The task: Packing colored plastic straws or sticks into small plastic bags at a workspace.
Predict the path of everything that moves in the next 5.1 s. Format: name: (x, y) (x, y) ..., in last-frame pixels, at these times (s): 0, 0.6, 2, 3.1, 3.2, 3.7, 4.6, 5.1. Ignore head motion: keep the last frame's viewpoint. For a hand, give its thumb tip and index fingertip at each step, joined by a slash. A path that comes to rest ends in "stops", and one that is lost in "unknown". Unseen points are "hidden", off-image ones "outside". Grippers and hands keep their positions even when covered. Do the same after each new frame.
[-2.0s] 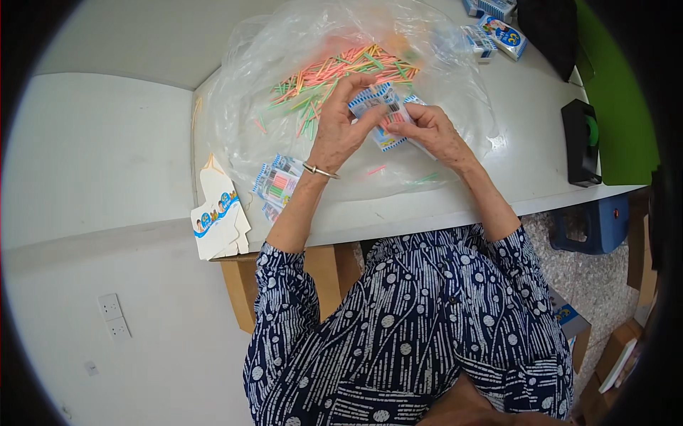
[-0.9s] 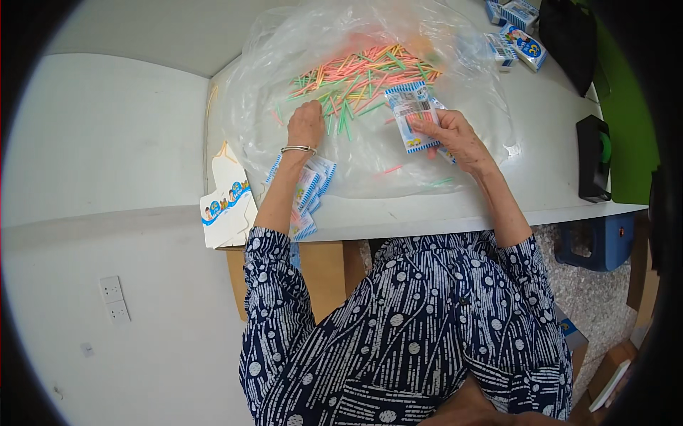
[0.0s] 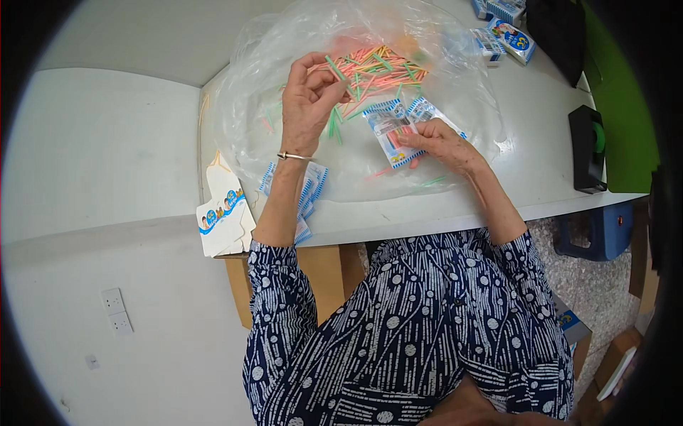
small blue-striped plastic bag: (394, 133) (400, 137) (288, 178) (294, 188) stops
small blue-striped plastic bag: (429, 117) (429, 117) (428, 129) (415, 138) (411, 143) (404, 139) (403, 140) (421, 97)
few green plastic sticks: (337, 70) (381, 112) hidden hidden hidden hidden hidden hidden
bunch of mostly pink plastic sticks: hidden hidden hidden hidden hidden hidden (328, 66) (364, 102)
left hand: (346, 85)/(330, 59) (383, 120)/(382, 111) (289, 167)/(278, 152) (403, 125)/(401, 117) (400, 128)/(398, 119) (340, 77)/(335, 70) (326, 72)/(323, 66) (372, 86)/(377, 98)
right hand: (399, 138)/(394, 146) (398, 142)/(391, 148) (441, 128)/(451, 113) (420, 133)/(424, 131) (416, 135)/(421, 137) (410, 135)/(422, 141) (409, 136)/(419, 141) (424, 94)/(414, 93)

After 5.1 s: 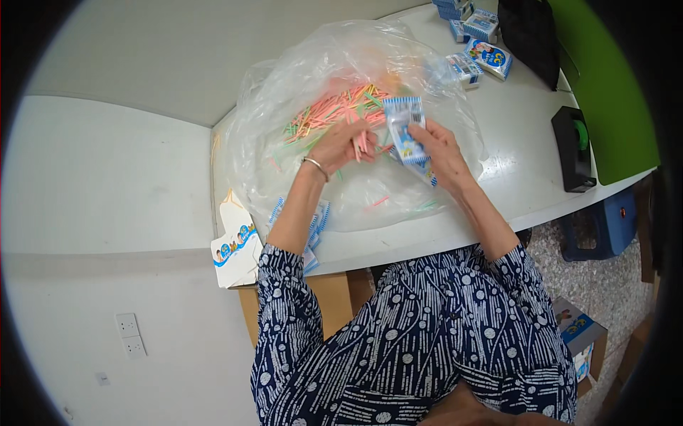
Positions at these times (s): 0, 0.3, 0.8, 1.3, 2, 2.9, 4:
small blue-striped plastic bag: (407, 129) (386, 109) (391, 117) (389, 158) (394, 161) (387, 153) (389, 149)
bunch of mostly pink plastic sticks: (359, 138) (393, 163) (368, 153) (333, 115) (357, 129) (377, 139) (389, 150)
left hand: (364, 123)/(370, 133) (396, 145)/(406, 157) (377, 134)/(384, 142) (334, 98)/(356, 96) (369, 126)/(391, 132) (363, 123)/(372, 114) (329, 99)/(314, 75)
right hand: (410, 125)/(401, 125) (390, 109)/(380, 111) (394, 115)/(388, 118) (394, 156)/(395, 165) (395, 158)/(391, 164) (393, 150)/(388, 154) (397, 145)/(389, 146)

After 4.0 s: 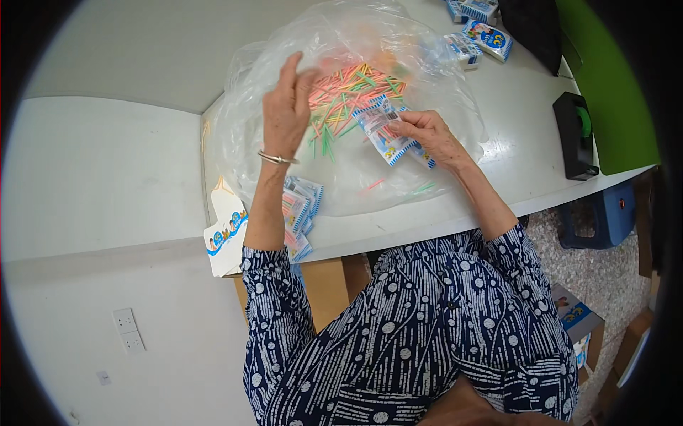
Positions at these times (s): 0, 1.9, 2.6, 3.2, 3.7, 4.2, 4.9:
small blue-striped plastic bag: (384, 130) (377, 154) (342, 182) stops
small blue-striped plastic bag: (418, 149) (418, 149) (408, 138) (390, 147) (390, 135) (388, 140) (397, 137)
bunch of mostly pink plastic sticks: (384, 131) (383, 151) (343, 182) stops
left hand: (321, 79)/(304, 54) (382, 136)/(381, 122) (390, 134)/(380, 119) (387, 129)/(385, 123) (342, 91)/(337, 88) (323, 90)/(318, 82) (311, 77)/(315, 82)
right hand: (393, 126)/(384, 127) (382, 163)/(386, 165) (426, 130)/(431, 119) (401, 137)/(406, 141) (400, 137)/(413, 144) stops

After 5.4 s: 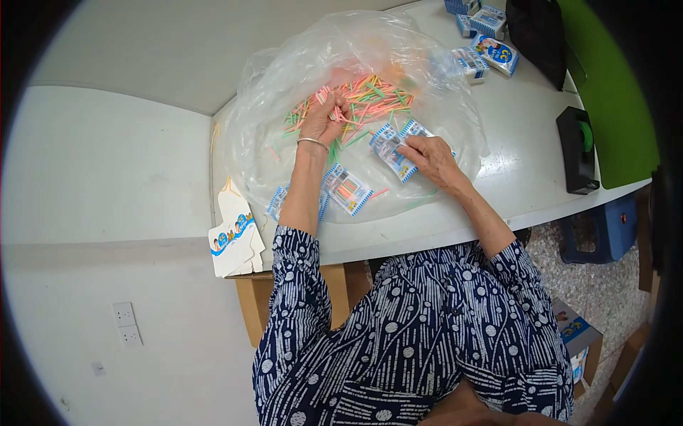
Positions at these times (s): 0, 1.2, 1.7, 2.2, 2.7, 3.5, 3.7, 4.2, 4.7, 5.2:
small blue-striped plastic bag: (395, 152) (393, 149) (400, 156) (401, 161) (403, 164) (387, 160) (391, 162) (391, 165) (396, 168) (420, 123)
bunch of mostly pink plastic sticks: (332, 105) (343, 106) (340, 119) (341, 129) (366, 136) (390, 163) (392, 165) (392, 168) (394, 171) (418, 129)
left hand: (330, 93)/(336, 92) (336, 85)/(362, 87) (334, 101)/(360, 99) (334, 111)/(356, 109) (375, 135)/(381, 121) (386, 147)/(383, 126) (394, 153)/(394, 133) (393, 156)/(390, 131) (395, 158)/(395, 139) (385, 194)/(387, 188)
right hand: (402, 149)/(413, 155) (403, 145)/(403, 157) (406, 154)/(415, 162) (405, 155)/(414, 165) (404, 156)/(403, 160) (397, 160)/(394, 164) (396, 167)/(401, 173) (394, 174)/(398, 180) (397, 175)/(398, 181) (416, 130)/(413, 141)

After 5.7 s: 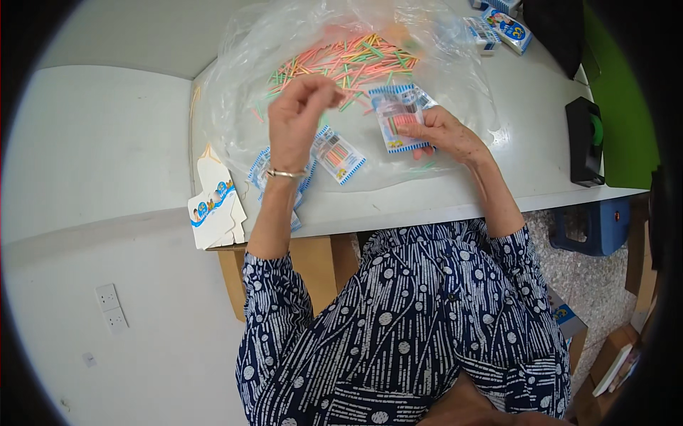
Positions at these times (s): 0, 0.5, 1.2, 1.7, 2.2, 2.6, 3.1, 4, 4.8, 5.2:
small blue-striped plastic bag: (400, 118) (390, 139) (339, 158) stops
small blue-striped plastic bag: (429, 108) (429, 108) (418, 114) (411, 112) (399, 129) (393, 126) (396, 135) (395, 134) (397, 132) (403, 61)
bunch of mostly pink plastic sticks: (402, 124) (394, 143) (339, 159) stops
single pink plastic stick: (339, 94) (376, 107) hidden hidden hidden hidden hidden hidden hidden hidden
bunch of pink and green plastic sticks: hidden hidden hidden hidden hidden hidden hidden (392, 48) (349, 34) (335, 63)
left hand: (338, 95)/(340, 88) (365, 106)/(369, 98) (331, 139)/(318, 126) (400, 99)/(391, 88) (385, 117)/(384, 113) (380, 81)/(375, 81) (379, 77)/(383, 58) (401, 70)/(396, 67) (359, 34)/(358, 27) (319, 44)/(320, 44)
right hand: (400, 129)/(400, 140) (391, 152)/(402, 163) (430, 114)/(438, 102) (425, 106)/(425, 92) (405, 120)/(407, 122) (404, 127)/(417, 132) (405, 137)/(419, 141) (402, 136)/(418, 138) (404, 134)/(418, 137) (406, 69)/(394, 70)

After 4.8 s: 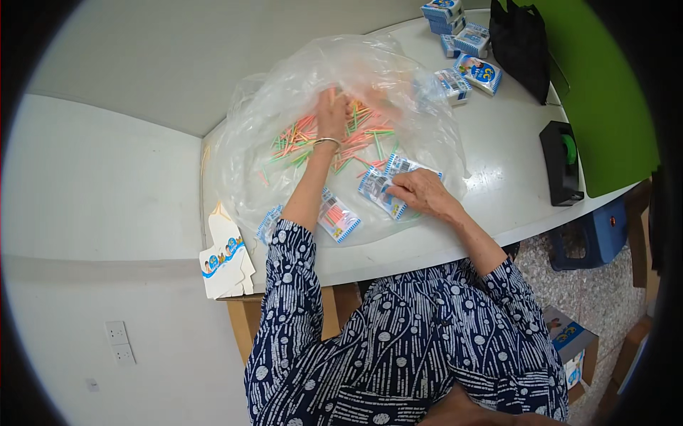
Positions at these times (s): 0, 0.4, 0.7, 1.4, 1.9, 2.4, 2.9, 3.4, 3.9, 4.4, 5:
small blue-striped plastic bag: (383, 192) (384, 127) (372, 118) (369, 114) (370, 109) (368, 146) (372, 162) (377, 166) (371, 165) (372, 164) (368, 158)
bunch of pink and green plastic sticks: (339, 101) (329, 129) (347, 130) (341, 131) (333, 129) (315, 127) (320, 128) (327, 147) (345, 146) (370, 165) (369, 163)
left hand: (348, 100)/(347, 94) (314, 112)/(316, 111) (342, 113)/(345, 114) (350, 118)/(345, 108) (333, 112)/(341, 108) (305, 104)/(317, 112) (309, 109)/(329, 117) (317, 130)/(348, 132) (318, 124)/(340, 121) (346, 131)/(353, 125) (360, 145)/(356, 131)
right hand: (391, 191)/(405, 193) (388, 133)/(378, 134) (371, 120)/(359, 116) (369, 116)/(359, 112) (373, 111)/(367, 106) (377, 145)/(372, 151) (382, 161)/(377, 171) (385, 166)/(382, 175) (382, 163)/(380, 173) (382, 160)/(376, 165) (379, 159)/(370, 159)

